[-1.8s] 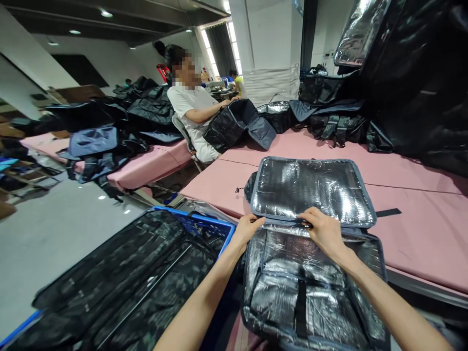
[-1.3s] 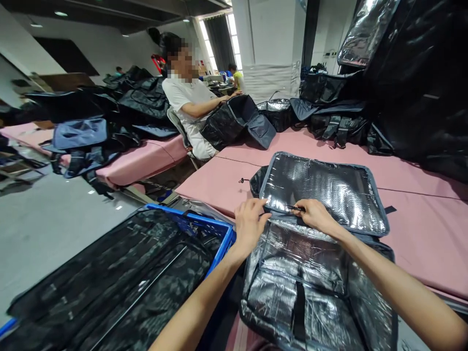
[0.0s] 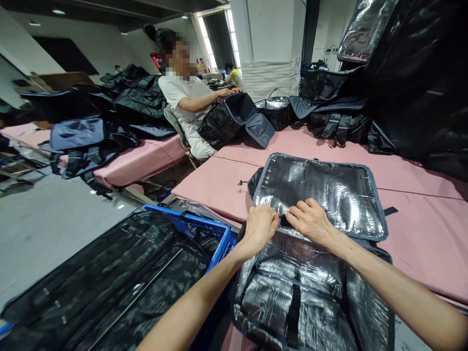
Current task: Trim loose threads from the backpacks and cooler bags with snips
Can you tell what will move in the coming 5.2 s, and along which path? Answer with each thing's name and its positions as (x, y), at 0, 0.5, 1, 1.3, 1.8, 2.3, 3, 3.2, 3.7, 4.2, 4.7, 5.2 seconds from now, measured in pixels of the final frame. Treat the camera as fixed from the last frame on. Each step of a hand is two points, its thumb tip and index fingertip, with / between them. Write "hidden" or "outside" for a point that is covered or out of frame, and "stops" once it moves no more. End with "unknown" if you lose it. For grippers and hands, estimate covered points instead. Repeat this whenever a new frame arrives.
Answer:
small black thread snips: (286, 219) (296, 216) (301, 223) (289, 222) (328, 226) (318, 223) (322, 222) (321, 223) (319, 225) (335, 227) (332, 232) (336, 232)
left hand: (276, 217)/(277, 224) (274, 218)/(277, 219) (283, 218)/(280, 223) (272, 214)/(272, 219) (295, 228)/(295, 227) (298, 211)/(297, 215) (303, 217)/(304, 223) (304, 216)/(306, 222) (304, 217)/(305, 223) (315, 221)/(309, 223) (316, 230)/(318, 237) (322, 230)/(318, 231)
right hand: (290, 213)/(293, 219) (301, 216)/(301, 215) (306, 222)/(304, 222) (293, 222)/(292, 223) (330, 224)/(326, 223) (333, 223)/(320, 222) (332, 217)/(328, 220) (332, 218)/(328, 223) (326, 217)/(327, 223) (345, 220)/(337, 221) (342, 229)/(336, 230) (347, 231)/(341, 228)

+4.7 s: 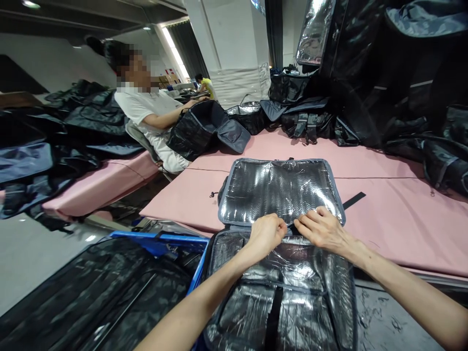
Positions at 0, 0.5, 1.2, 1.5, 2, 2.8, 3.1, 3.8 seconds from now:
small black thread snips: (294, 227) (297, 227) (296, 224) (294, 223) (305, 220) (301, 226) (307, 223) (301, 232)
left hand: (281, 229)/(284, 234) (286, 227)/(284, 228) (282, 220)/(284, 227) (283, 219)/(283, 226) (284, 220)/(284, 227) (283, 232)/(285, 235) (276, 234)/(279, 243) (262, 243)/(267, 244)
right hand: (302, 223)/(298, 224) (307, 224)/(303, 222) (302, 222)/(300, 221) (297, 221)/(297, 222) (304, 224)/(302, 215) (310, 228)/(302, 229) (304, 226)/(302, 218) (317, 230)/(299, 227)

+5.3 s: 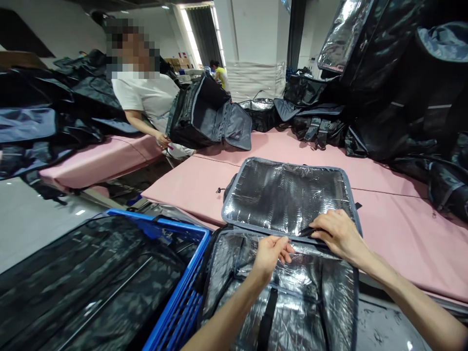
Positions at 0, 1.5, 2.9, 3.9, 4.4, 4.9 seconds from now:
camouflage cooler backpack with foil lining: (285, 253) (286, 255) (291, 248) (281, 215) (290, 210) (293, 207)
small black thread snips: (309, 231) (305, 231) (285, 224) (350, 160) (354, 160) (330, 156)
left hand: (291, 235)/(292, 247) (272, 224)/(277, 233) (215, 217)/(217, 220) (233, 171)/(232, 171) (252, 158)/(248, 162) (248, 153)/(246, 159)
right hand: (312, 230)/(311, 230) (307, 231)/(307, 231) (284, 223)/(285, 224) (342, 160)/(343, 167) (339, 165)/(344, 172) (321, 159)/(321, 162)

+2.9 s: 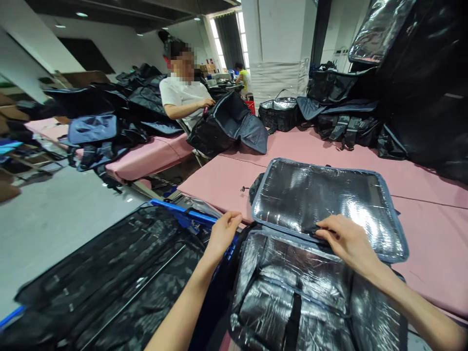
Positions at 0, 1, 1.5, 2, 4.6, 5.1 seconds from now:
camouflage cooler backpack with foil lining: (320, 255) (308, 219) (318, 214) (322, 211) hidden (303, 251)
small black thread snips: (316, 230) (390, 163) (397, 163) (367, 158) hidden hidden
left hand: (245, 216)/(244, 218) (261, 171)/(258, 171) (279, 159)/(274, 162) (277, 154)/(273, 160) unknown
right hand: (316, 229)/(315, 230) (380, 164)/(380, 171) (377, 169)/(382, 177) (356, 161)/(354, 165) unknown

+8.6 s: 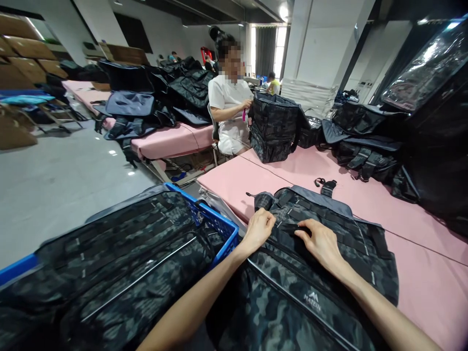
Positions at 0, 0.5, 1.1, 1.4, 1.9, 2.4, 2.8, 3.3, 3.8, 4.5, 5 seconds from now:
camouflage cooler backpack with foil lining: (307, 275) (310, 268) (311, 264) (311, 263) (317, 262) (312, 263) (317, 265) (320, 264) (317, 264) (320, 266) (321, 277)
small black thread snips: (300, 229) (291, 227) (312, 206) (307, 202) (379, 219) (393, 240) (376, 230) (380, 244) (384, 252) (382, 253) (396, 294)
left hand: (272, 217)/(273, 223) (279, 222)/(277, 225) (295, 198)/(291, 198) (298, 198)/(296, 201) (312, 200)/(306, 209) (355, 227)/(351, 228) (360, 222)/(356, 226) (354, 220)/(351, 223) (360, 243)/(360, 243) (367, 232)/(366, 235) (357, 268)/(356, 268)
right hand: (298, 229)/(298, 227) (295, 226)/(294, 226) (312, 210)/(311, 209) (309, 205)/(309, 204) (372, 219)/(369, 217) (389, 240)/(385, 237) (379, 235)/(377, 234) (386, 248)/(381, 246) (384, 252)/(378, 250) (388, 253)/(382, 254) (408, 301)/(398, 293)

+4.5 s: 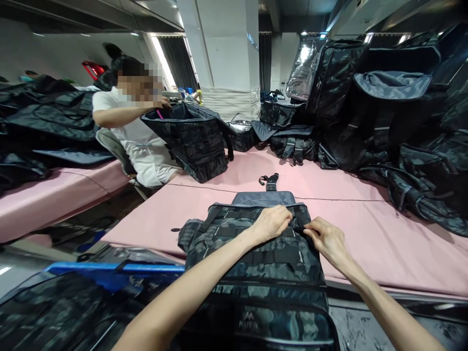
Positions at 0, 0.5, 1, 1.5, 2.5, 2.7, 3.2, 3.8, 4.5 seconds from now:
camouflage cooler backpack with foil lining: (254, 273) (252, 287) (254, 279) (254, 275) (257, 273) (256, 274) (255, 268) (254, 259) (255, 259)
small black thread snips: (303, 228) (313, 262) (324, 247) (320, 231) (315, 232) (322, 229) (338, 206) (322, 206) (319, 209)
left hand: (287, 216)/(289, 218) (284, 255)/(284, 256) (283, 257)/(282, 260) (300, 229)/(300, 227) (300, 224)/(301, 230) (283, 205)/(286, 218) (285, 221)/(290, 222) (306, 210)/(307, 210) (305, 210)/(309, 211)
right hand: (307, 227)/(305, 229) (320, 264)/(316, 260) (322, 248)/(320, 249) (321, 231)/(322, 229) (319, 229)/(321, 234) (319, 230)/(317, 222) (322, 204)/(324, 218) (318, 210)/(321, 203) (323, 211)/(324, 210)

